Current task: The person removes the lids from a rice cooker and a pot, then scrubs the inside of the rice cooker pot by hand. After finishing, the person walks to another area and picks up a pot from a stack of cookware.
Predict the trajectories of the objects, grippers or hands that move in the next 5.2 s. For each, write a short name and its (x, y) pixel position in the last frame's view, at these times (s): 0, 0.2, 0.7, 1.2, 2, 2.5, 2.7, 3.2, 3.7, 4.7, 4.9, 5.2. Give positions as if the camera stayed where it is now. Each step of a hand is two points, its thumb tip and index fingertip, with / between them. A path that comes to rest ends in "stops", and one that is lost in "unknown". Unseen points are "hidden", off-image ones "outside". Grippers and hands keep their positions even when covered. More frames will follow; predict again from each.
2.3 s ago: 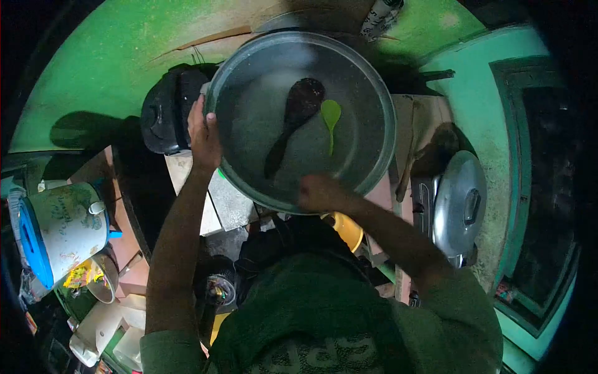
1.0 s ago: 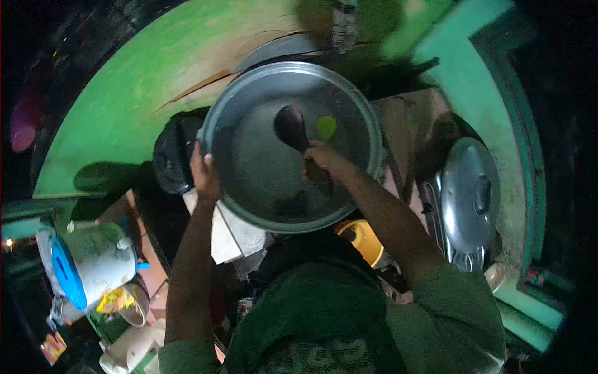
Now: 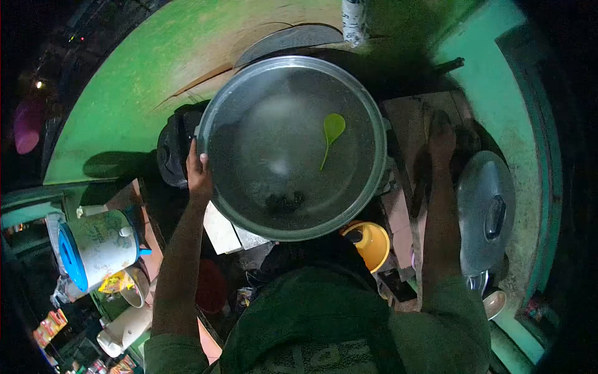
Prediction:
lime green plastic spoon: (332, 133) (332, 133) (300, 109) (420, 108) (411, 125) stops
dark steel wool scourer: (284, 201) (284, 201) (284, 201) (284, 201) (263, 201) (277, 107) (330, 132) (263, 118) (285, 159) (350, 137) (344, 145) (317, 104)
right hand: (433, 129)/(437, 131) (347, 127)/(349, 118) (301, 133)/(303, 123) (414, 127)/(414, 123) (264, 209)/(264, 199) (276, 113)/(281, 111) (327, 138)/(330, 131) (269, 126)/(267, 116) (285, 165)/(286, 154) (349, 155)/(345, 146) (345, 156)/(342, 145) (319, 114)/(319, 108)

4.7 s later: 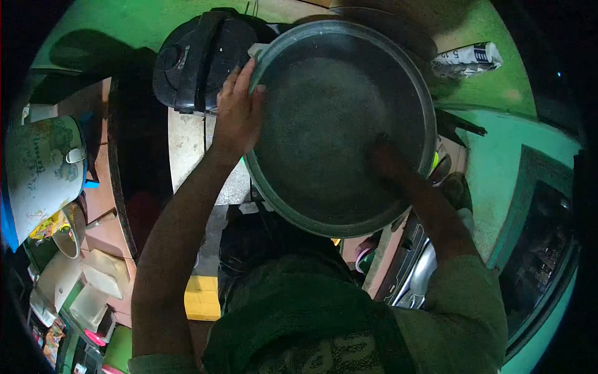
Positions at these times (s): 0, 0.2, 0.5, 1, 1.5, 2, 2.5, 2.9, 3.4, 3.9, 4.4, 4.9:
dark steel wool scourer: (380, 141) (376, 147) (370, 94) (314, 180) (336, 74) (307, 165) (354, 104) (299, 105) (324, 101) (345, 106) (294, 77) (333, 182)
right hand: (375, 159)/(373, 147) (377, 160)/(376, 147) (369, 106)/(370, 100) (314, 185)/(313, 176) (341, 89)/(338, 83) (297, 182)/(298, 178) (352, 122)/(350, 110) (311, 120)/(309, 111) (327, 119)/(326, 105) (346, 128)/(344, 120) (295, 85)/(295, 83) (330, 186)/(330, 182)

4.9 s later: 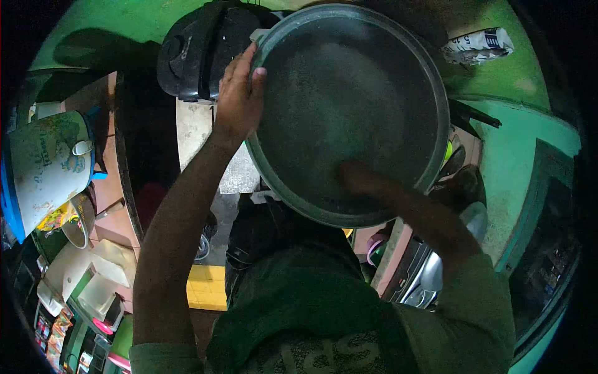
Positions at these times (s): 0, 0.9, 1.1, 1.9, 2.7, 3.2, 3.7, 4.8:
dark steel wool scourer: (343, 170) (367, 165) (279, 165) (255, 96) (377, 35) (298, 38) (431, 78) (299, 67)
left hand: (262, 69)/(252, 47) (264, 69)/(253, 45) (264, 70)/(254, 46) (214, 75)/(219, 64) (243, 71)/(237, 53) (241, 71)/(239, 51) stops
right hand: (339, 174)/(340, 170) (367, 171)/(362, 158) (301, 180)/(293, 168) (256, 114)/(256, 112) (382, 29)/(383, 31) (297, 29)/(297, 31) (426, 85)/(425, 85) (284, 90)/(290, 65)

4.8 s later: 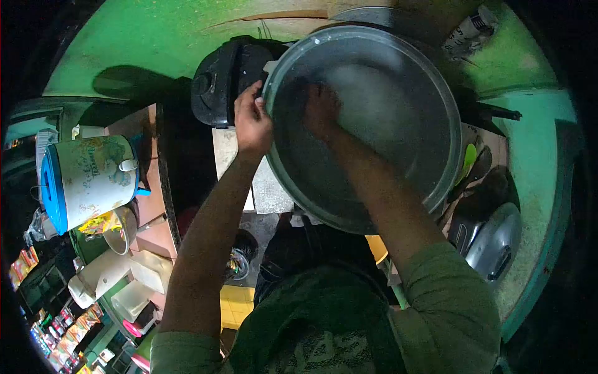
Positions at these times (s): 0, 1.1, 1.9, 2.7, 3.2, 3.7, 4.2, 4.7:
dark steel wool scourer: (313, 91) (303, 110) (345, 145) hidden hidden hidden hidden hidden
right hand: (303, 113)/(305, 90) (299, 121)/(293, 105) (335, 153)/(333, 144) (473, 140)/(480, 137) (332, 95)/(342, 78) (281, 101)/(279, 78) (278, 59)/(302, 42) (317, 105)/(320, 90)

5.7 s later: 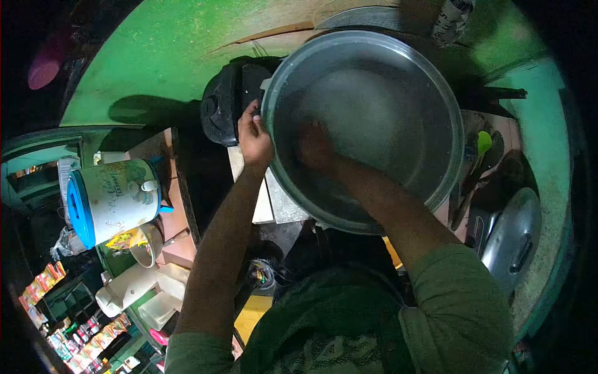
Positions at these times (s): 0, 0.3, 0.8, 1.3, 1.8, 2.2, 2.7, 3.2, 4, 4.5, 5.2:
left hand: (256, 116)/(255, 103) (256, 116)/(256, 103) (256, 115)/(256, 103) (257, 114)/(257, 101) (257, 114)/(256, 102) (257, 114)/(258, 102) (256, 112)/(257, 101) (256, 113)/(259, 100) (257, 113)/(259, 102) (261, 112)/(265, 102) (281, 323)/(281, 322)
right hand: (297, 137)/(301, 119) (291, 55)/(313, 59) (319, 94)/(314, 79) (424, 180)/(425, 168) (314, 128)/(314, 114) (337, 201)/(338, 193) (327, 164)/(330, 166) (441, 191)/(435, 185) (435, 158)/(441, 138) (365, 173)/(367, 161) (382, 161)/(379, 159)

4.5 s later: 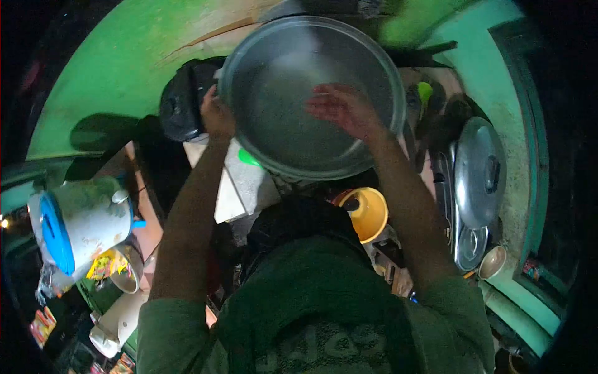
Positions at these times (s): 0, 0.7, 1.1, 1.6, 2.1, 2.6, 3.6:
left hand: (219, 94)/(220, 89) (283, 317)/(282, 316) (328, 313)/(325, 311) (340, 342)/(338, 339) (355, 360)/(356, 357) (367, 344)/(367, 341) (398, 354)/(398, 351)
right hand: (321, 124)/(320, 116) (334, 126)/(331, 126) (286, 82)/(285, 71) (256, 291)/(254, 294) (288, 350)/(282, 348) outside outside

